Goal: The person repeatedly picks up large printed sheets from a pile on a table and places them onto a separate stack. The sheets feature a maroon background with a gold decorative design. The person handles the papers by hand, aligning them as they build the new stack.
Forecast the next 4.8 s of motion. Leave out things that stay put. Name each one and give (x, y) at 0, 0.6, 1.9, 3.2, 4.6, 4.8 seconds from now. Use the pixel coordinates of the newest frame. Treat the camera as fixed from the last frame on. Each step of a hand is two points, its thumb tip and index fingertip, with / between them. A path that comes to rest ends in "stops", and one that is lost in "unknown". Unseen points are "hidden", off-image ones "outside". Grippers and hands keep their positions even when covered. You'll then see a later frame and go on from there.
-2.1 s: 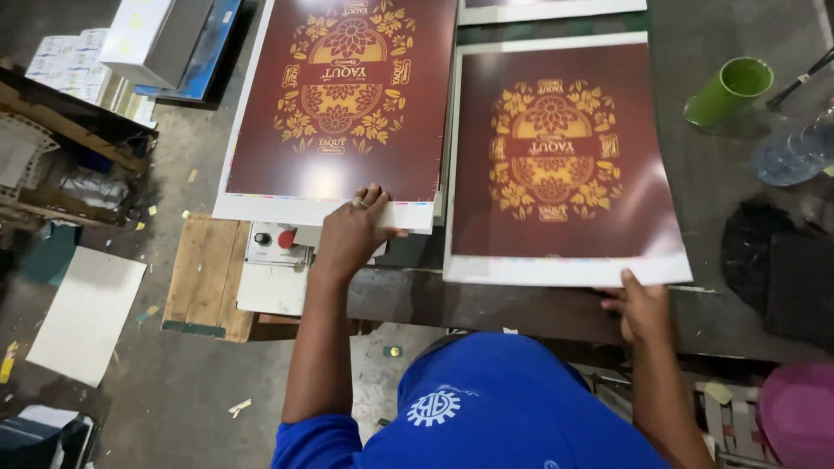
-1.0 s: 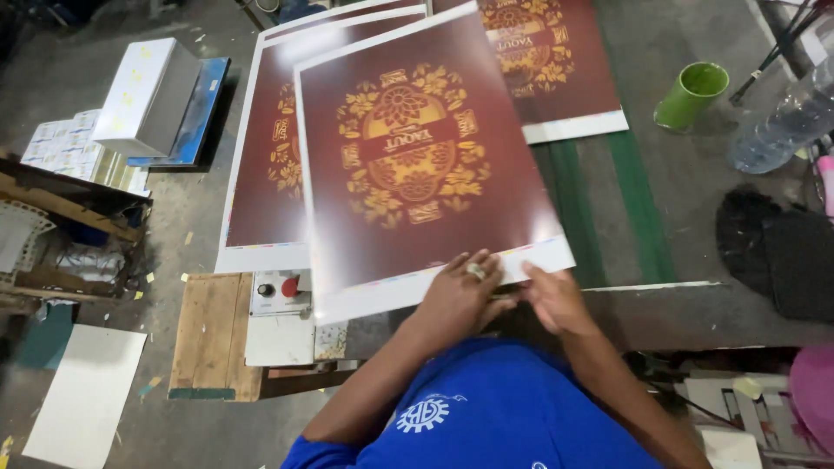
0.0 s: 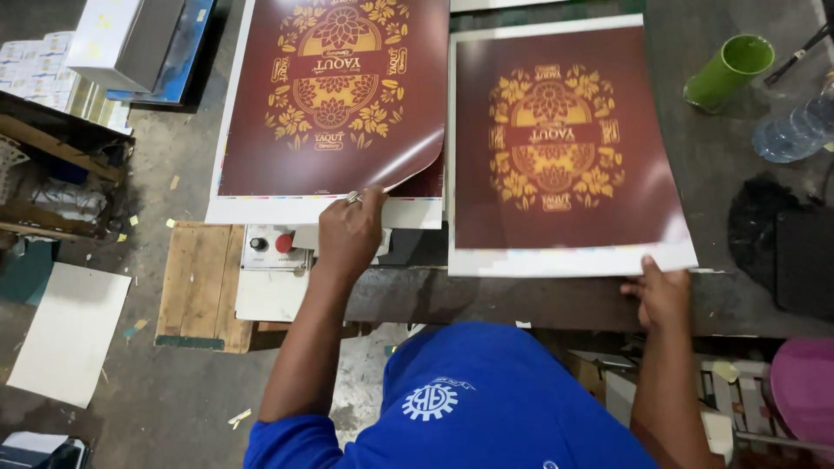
maroon sheet with gold design: (554, 137) (555, 33) (555, 33) hidden hidden hidden
maroon sheet with gold design: (339, 68) (349, 76) (576, 156) outside outside hidden
maroon sheet with gold design: hidden (414, 173) (344, 71) (487, 101) (561, 76) (561, 76)
maroon sheet with gold design: hidden hidden hidden (321, 78) (341, 79) (393, 109)
left hand: (383, 199)/(380, 196) (356, 181)/(352, 179) (366, 209)/(363, 191) (452, 239)/(447, 215) (357, 202)/(357, 187) (472, 253)/(468, 234)
right hand: (645, 257)/(648, 248) (607, 237)/(607, 224) (679, 297)/(683, 282) (595, 247)/(595, 236) (608, 250)/(608, 238) (538, 258)/(531, 239)

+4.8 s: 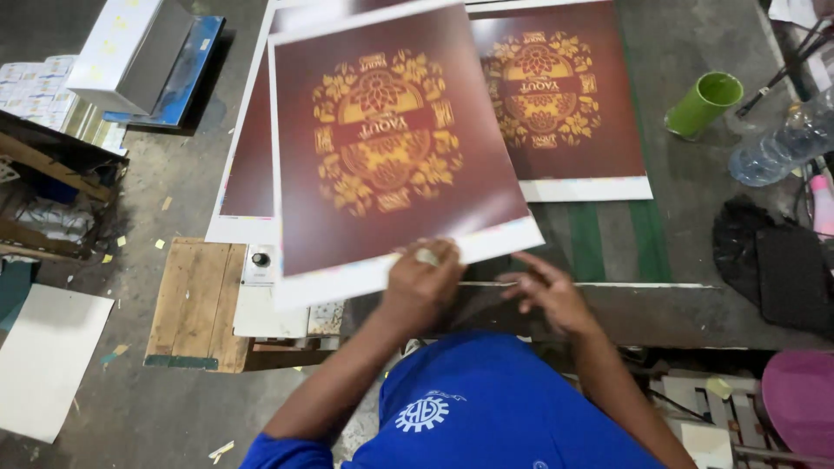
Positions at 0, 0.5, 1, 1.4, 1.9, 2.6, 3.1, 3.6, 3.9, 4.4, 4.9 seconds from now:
maroon sheet with gold design: (384, 130) (498, 145) (562, 189) (543, 160) (528, 42) (528, 42) (528, 42) (528, 42) hidden hidden hidden
maroon sheet with gold design: (250, 156) (250, 156) (339, 92) (337, 91) (345, 108) (500, 143) (561, 181) (545, 150) (514, 4) stops
maroon sheet with gold design: hidden hidden hidden hidden (232, 167) (232, 167) (330, 95) (331, 94) (321, 100) (410, 137) (532, 152)
maroon sheet with gold design: hidden hidden hidden hidden hidden hidden hidden hidden (403, 189) (403, 189) (321, 95)
left hand: (461, 267)/(457, 248) (398, 249)/(387, 215) (362, 214)/(357, 202) (379, 234)/(374, 226) (385, 251)/(389, 231) (396, 265)/(383, 219) (352, 209)/(354, 202) (356, 227)/(361, 212) (328, 219)/(329, 202) (502, 293)/(497, 262) (372, 247)/(366, 213)
right hand: (525, 272)/(518, 255) (612, 276)/(615, 269) (661, 319)/(665, 308) (623, 274)/(627, 265) (586, 276)/(584, 263) (628, 280)/(630, 268) (671, 326)/(675, 314) (636, 270)/(640, 259) (620, 256)/(624, 247) (519, 276)/(506, 262) (651, 291)/(653, 278)

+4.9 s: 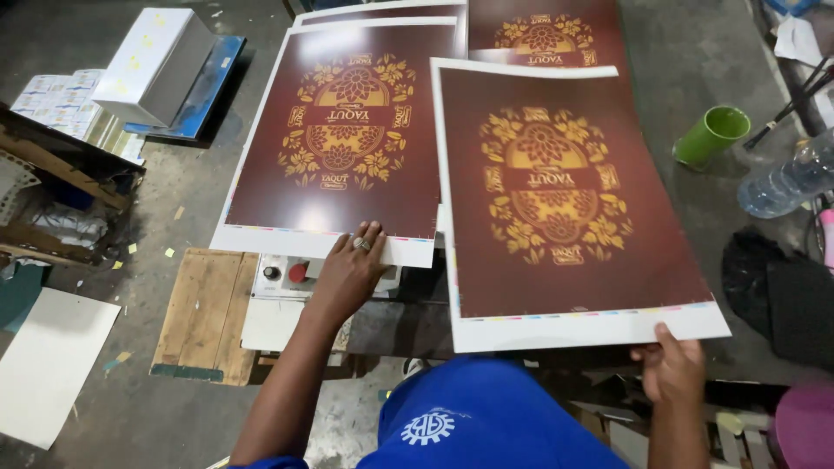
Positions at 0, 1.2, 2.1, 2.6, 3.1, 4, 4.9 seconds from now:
maroon sheet with gold design: (554, 185) (565, 71) (565, 71) (565, 71) hidden hidden hidden
maroon sheet with gold design: (347, 117) (345, 137) (551, 168) (577, 220) (554, 169) (545, 79) (545, 79)
maroon sheet with gold design: hidden (422, 222) (422, 222) (361, 123) (353, 136) (501, 162) (561, 202)
maroon sheet with gold design: hidden hidden hidden hidden (419, 222) (419, 222) (354, 125)
left hand: (385, 266)/(381, 232) (351, 246)/(354, 228) (421, 294)/(410, 246) (378, 235)/(384, 227) (361, 238)/(366, 224) (437, 288)/(431, 264) (381, 258)/(381, 240)
right hand: (661, 326)/(663, 313) (625, 282)/(625, 272) (648, 316)/(652, 308) (680, 358)/(680, 355) (642, 266)/(635, 263) (618, 299)/(618, 288) (660, 329)/(663, 315)

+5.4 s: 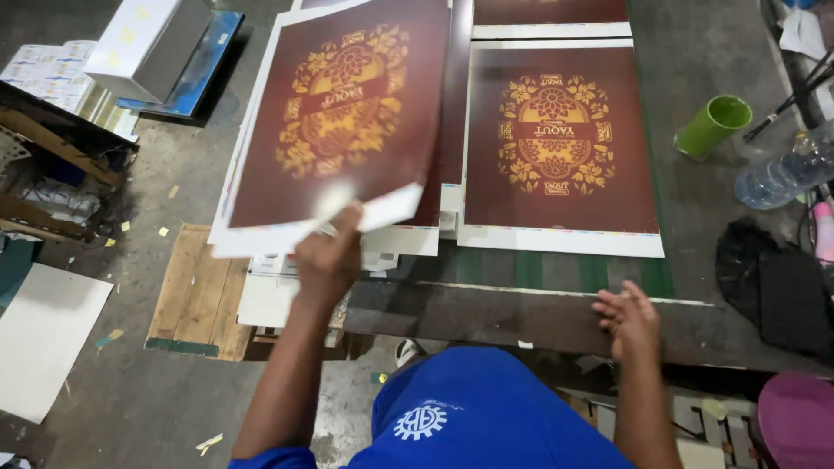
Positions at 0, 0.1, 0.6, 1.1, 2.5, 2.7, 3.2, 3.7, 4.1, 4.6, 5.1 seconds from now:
maroon sheet with gold design: (339, 102) (361, 120) (471, 141) (575, 187) (544, 48) (544, 48) (544, 48) (544, 48) (544, 48) hidden hidden
maroon sheet with gold design: hidden (238, 176) (238, 176) (348, 109) (529, 177) (581, 174) (595, 179) (544, 190) (542, 155) (540, 22) (540, 22)
maroon sheet with gold design: hidden hidden hidden hidden (389, 141) (389, 141) (370, 111) (331, 101) (332, 104) (387, 131) (510, 146)
left hand: (349, 225)/(354, 207) (396, 251)/(402, 231) (457, 283)/(454, 255) (370, 230)/(371, 212) (565, 314)/(563, 286) (534, 301)/(535, 278) (397, 250)/(389, 219) (385, 213)/(384, 211) (381, 221)/(382, 210) (490, 271)/(487, 257) (401, 193)/(387, 167)
right hand: (619, 294)/(626, 281) (593, 294)/(591, 279) (571, 279)/(571, 265) (674, 335)/(684, 322) (565, 298)/(551, 284) (608, 289)/(600, 273) (670, 321)/(667, 314) (642, 322)/(642, 314) (632, 267)/(622, 268) (530, 285)/(522, 269) (629, 279)/(632, 268)

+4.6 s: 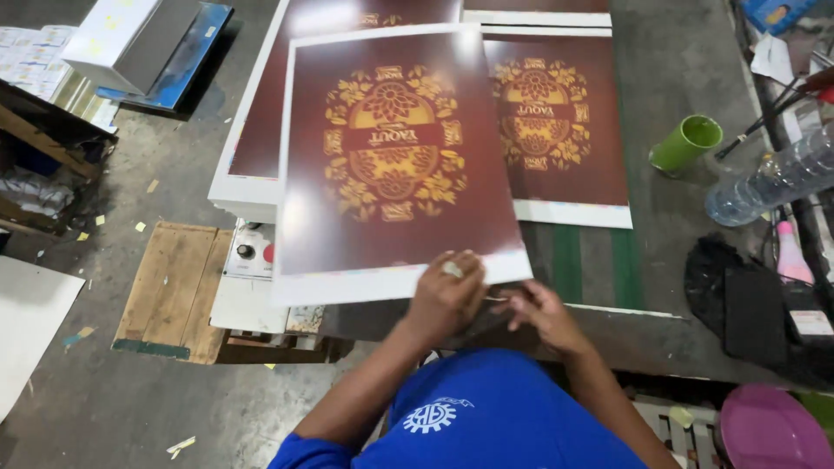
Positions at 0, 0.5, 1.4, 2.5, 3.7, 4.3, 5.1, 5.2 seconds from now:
maroon sheet with gold design: (391, 141) (509, 156) (545, 187) (623, 54) (623, 54) hidden hidden hidden
maroon sheet with gold design: (265, 104) (265, 104) (359, 73) (452, 135) (568, 169) (546, 105) (623, 39) (623, 39)
maroon sheet with gold design: hidden hidden hidden (290, 101) (342, 107) (435, 100) (512, 134) (537, 147)
left hand: (484, 281)/(482, 267) (397, 198)/(383, 170) (351, 184)/(358, 172) (491, 269)/(499, 242) (285, 207)/(273, 205) (372, 226)/(369, 222) (466, 233)/(463, 211) (416, 215)/(406, 183)
right hand: (522, 294)/(514, 278) (620, 292)/(623, 281) (630, 314)/(632, 306) (520, 278)/(504, 249) (620, 297)/(622, 292) (582, 198)/(575, 199) (593, 271)/(589, 265) (619, 286)/(619, 277)

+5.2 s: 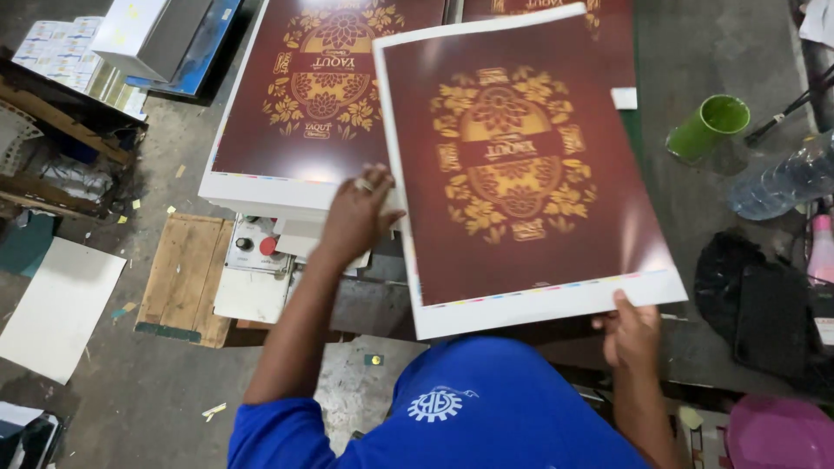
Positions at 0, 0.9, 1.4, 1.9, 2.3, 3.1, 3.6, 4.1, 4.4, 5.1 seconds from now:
maroon sheet with gold design: (508, 154) (527, 128) (465, 15) (465, 15) (465, 15) (465, 15) (465, 15) hidden hidden hidden
maroon sheet with gold design: (335, 65) (336, 91) (363, 132) (454, 159) (514, 203) (421, 146) (421, 146) (421, 146) (421, 146) hidden
maroon sheet with gold design: hidden hidden (217, 90) (217, 90) (268, 84) (250, 108) (184, 180) (394, 175) (496, 189) (515, 163)
maroon sheet with gold design: hidden hidden hidden hidden hidden hidden (45, 256) (45, 256) (128, 120) (245, 176)
left hand: (400, 215)/(390, 183) (360, 212)/(362, 200) (478, 284)/(475, 271) (393, 209)/(388, 195) (355, 225)/(351, 185) (359, 229)/(357, 201) (370, 197)/(361, 189) (390, 245)/(377, 216) (348, 236)/(328, 186) (340, 234)/(344, 220)
right hand: (619, 292)/(620, 282) (593, 241)/(589, 237) (532, 281)/(527, 259) (611, 288)/(609, 282) (645, 333)/(652, 325) (606, 246)/(604, 236) (551, 284)/(546, 267) (551, 284)/(551, 273) (614, 330)/(620, 320) (596, 253)/(593, 247)

